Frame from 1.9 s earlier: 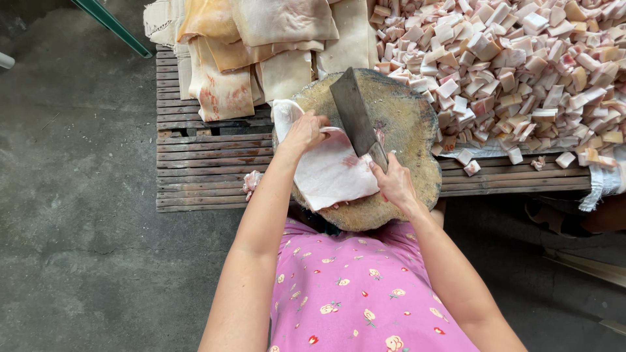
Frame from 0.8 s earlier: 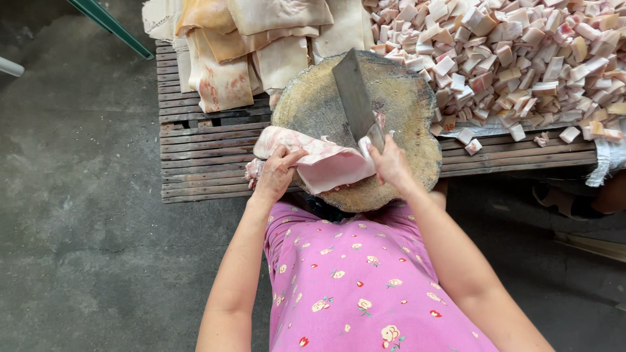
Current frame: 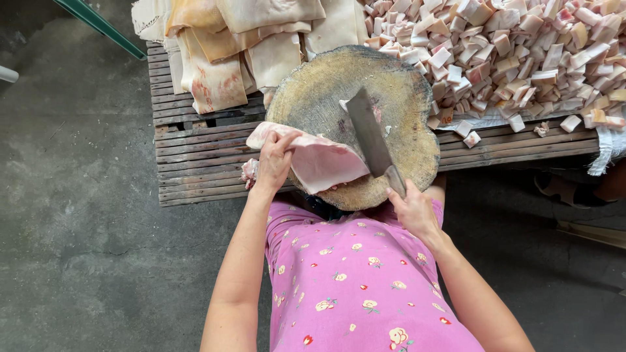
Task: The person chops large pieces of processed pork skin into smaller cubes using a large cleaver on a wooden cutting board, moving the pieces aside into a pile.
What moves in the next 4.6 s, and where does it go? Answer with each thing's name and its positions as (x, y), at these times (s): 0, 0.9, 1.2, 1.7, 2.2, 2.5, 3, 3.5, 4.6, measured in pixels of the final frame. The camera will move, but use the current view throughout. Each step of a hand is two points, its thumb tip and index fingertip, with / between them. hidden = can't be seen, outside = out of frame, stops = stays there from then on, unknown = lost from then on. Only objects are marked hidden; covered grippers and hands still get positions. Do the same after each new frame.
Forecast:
large steel cleaver: (371, 137) (368, 115) (356, 80) (378, 72) (359, 73) (370, 66) (372, 127) (383, 114) (430, 109)
white pork skin slab with pink patch: (319, 159) (308, 138) (304, 140) (306, 136) (304, 140) (308, 138) (309, 130) stops
ragged pink pork fat strip: hidden hidden hidden hidden hidden hidden (377, 114) hidden (386, 101)
long narrow pork skin strip: hidden hidden hidden hidden hidden hidden (362, 142) (336, 156) (315, 126)
left hand: (291, 149)/(299, 134) (351, 121)/(342, 102) (360, 129)/(355, 120) (348, 116)/(344, 115) (352, 127)/(349, 126) (349, 130)/(351, 128) (345, 128)/(346, 126) (328, 137)/(333, 138) (371, 103)/(365, 90)
right hand: (389, 192)/(398, 195) (383, 167)/(397, 163) (371, 134)/(384, 131) (388, 126)/(398, 131) (368, 128)/(382, 125) (377, 114)/(383, 117) (387, 175)/(401, 168) (396, 175)/(400, 175) (426, 167)/(435, 165)

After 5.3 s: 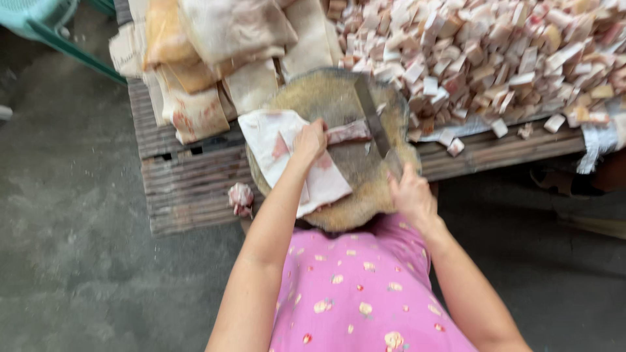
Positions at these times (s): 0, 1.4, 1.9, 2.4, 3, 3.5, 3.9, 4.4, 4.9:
large steel cleaver: (374, 119) (360, 120) (347, 122) (411, 99) (403, 119) (415, 116) (416, 115) (416, 113) (414, 121)
ragged pink pork fat strip: (348, 132) (346, 139) (359, 131) (367, 126) (368, 124) (374, 119) hidden hidden hidden
long narrow pork skin strip: (296, 161) (296, 161) (296, 161) (296, 161) (296, 161) (296, 161) (296, 161) (296, 161) (319, 142)
left hand: (329, 133)/(324, 128) (334, 137)/(329, 134) (340, 139)/(334, 133) (357, 126)/(349, 121) (355, 137)/(349, 136) (379, 131)/(376, 112) (398, 54)/(393, 59) (286, 125)/(278, 132) (321, 141)/(311, 138)
right hand: (388, 166)/(403, 160) (377, 172)/(390, 170) (364, 173)/(379, 165) (409, 170)/(419, 170) (405, 178)/(417, 176) (408, 175)/(419, 176) (409, 175)/(418, 175) (413, 172)/(424, 171) (417, 181)/(426, 179)

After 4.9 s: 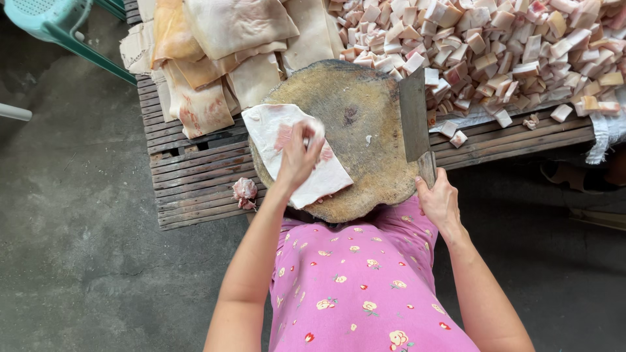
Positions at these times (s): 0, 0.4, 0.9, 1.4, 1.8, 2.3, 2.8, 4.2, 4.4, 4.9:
large steel cleaver: (415, 117) (420, 117) (392, 61) (418, 56) (385, 89) (368, 105) (351, 111) (421, 103) (419, 103) (402, 106)
long narrow pork skin strip: (313, 135) (373, 106) (361, 119) (359, 122) (356, 128) (360, 124) (358, 122) hidden hidden hidden
left hand: (321, 138)/(312, 135) (356, 119)/(349, 111) (330, 128)/(327, 123) (330, 133)/(328, 130) (335, 136)/(333, 132) (340, 134)/(335, 131) (344, 132)/(342, 130) outside (388, 1)/outside (261, 154)/(256, 151)
right hand: (418, 177)/(427, 176) (417, 176)/(425, 177) (403, 141)/(417, 136) (414, 134)/(428, 134) (399, 146)/(410, 147) (385, 158)/(399, 157) (369, 157)/(383, 151) (412, 162)/(421, 166) (412, 162)/(422, 165) (406, 163)/(418, 164)

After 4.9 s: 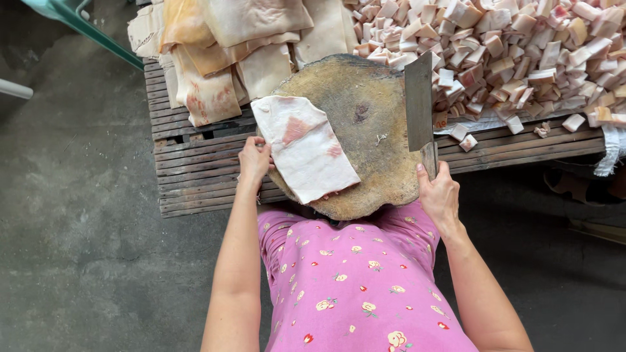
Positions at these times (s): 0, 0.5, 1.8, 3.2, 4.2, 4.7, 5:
large steel cleaver: (420, 106) (420, 112) (413, 112) (351, 88) (372, 120) (341, 128) (327, 96)
white pork skin slab with pink patch: (305, 147) (312, 122) (343, 140) (329, 152) (324, 146) (323, 159) (318, 152)
left hand: (269, 144)/(264, 141) (309, 119)/(315, 115) (314, 139)/(301, 129) (299, 155)/(299, 154) (290, 143)/(290, 143) (298, 149)/(298, 150) (297, 157)/(298, 147)
right hand: (419, 165)/(430, 166) (415, 170)/(427, 174) (417, 172)/(428, 170) (369, 138)/(382, 136) (389, 174)/(402, 178) (359, 174)/(372, 160) (345, 140)/(360, 136)

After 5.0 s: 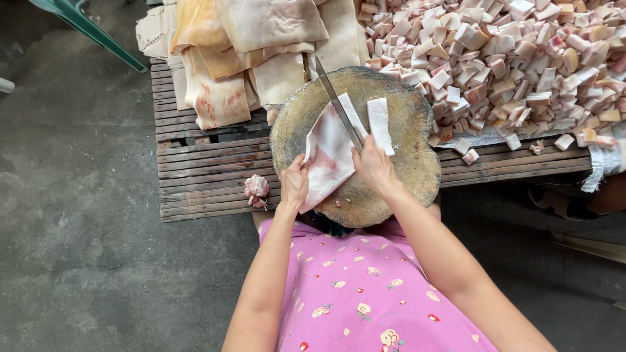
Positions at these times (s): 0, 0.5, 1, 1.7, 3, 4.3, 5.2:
large steel cleaver: (338, 106) (348, 109) (369, 103) (365, 133) (335, 113) (385, 119) (388, 117)
white pork skin slab with pink patch: (327, 158) (328, 155) (336, 159) (330, 156) (324, 167) (352, 154) (359, 168)
left hand: (305, 163)/(305, 153) (305, 150)/(293, 136) (312, 147)/(322, 138) (308, 139)/(312, 133) (308, 146)/(316, 134) (347, 122)/(357, 113) (355, 166)/(358, 163)
right hand: (354, 149)/(367, 146) (364, 161)/(377, 157) (385, 151)/(390, 155) (385, 185)/(397, 183) (357, 161)/(366, 162) (398, 172)/(409, 171) (398, 171)/(410, 167)

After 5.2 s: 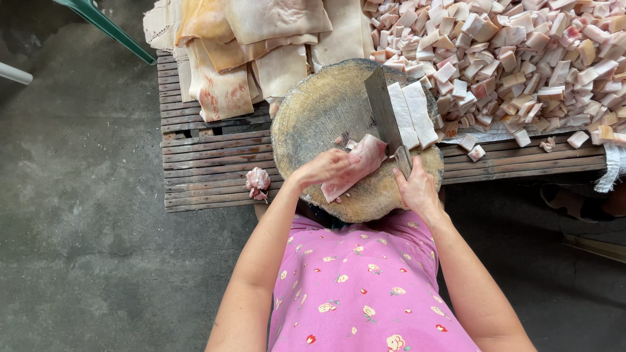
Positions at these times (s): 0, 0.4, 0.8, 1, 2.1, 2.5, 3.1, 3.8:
large steel cleaver: (384, 113) (382, 113) (384, 114) (389, 113) (382, 114) (364, 81) (388, 42) (334, 79)
white pork skin slab with pink patch: (354, 166) (353, 166) (353, 166) (353, 166) (339, 146) (342, 146) (345, 148) (340, 161)
left hand: (351, 163)/(355, 160) (342, 141)/(347, 136) (330, 139)/(331, 137) (276, 150)/(276, 147) (321, 135)/(312, 124) (321, 140)/(312, 126) (323, 133)/(313, 118) (336, 138)/(337, 126)
right hand: (395, 169)/(408, 165) (393, 170)/(408, 164) (394, 169)/(408, 164) (396, 169)/(411, 164) (391, 168)/(407, 163) (379, 158)/(385, 157) (394, 134)/(406, 131) (356, 135)/(367, 134)

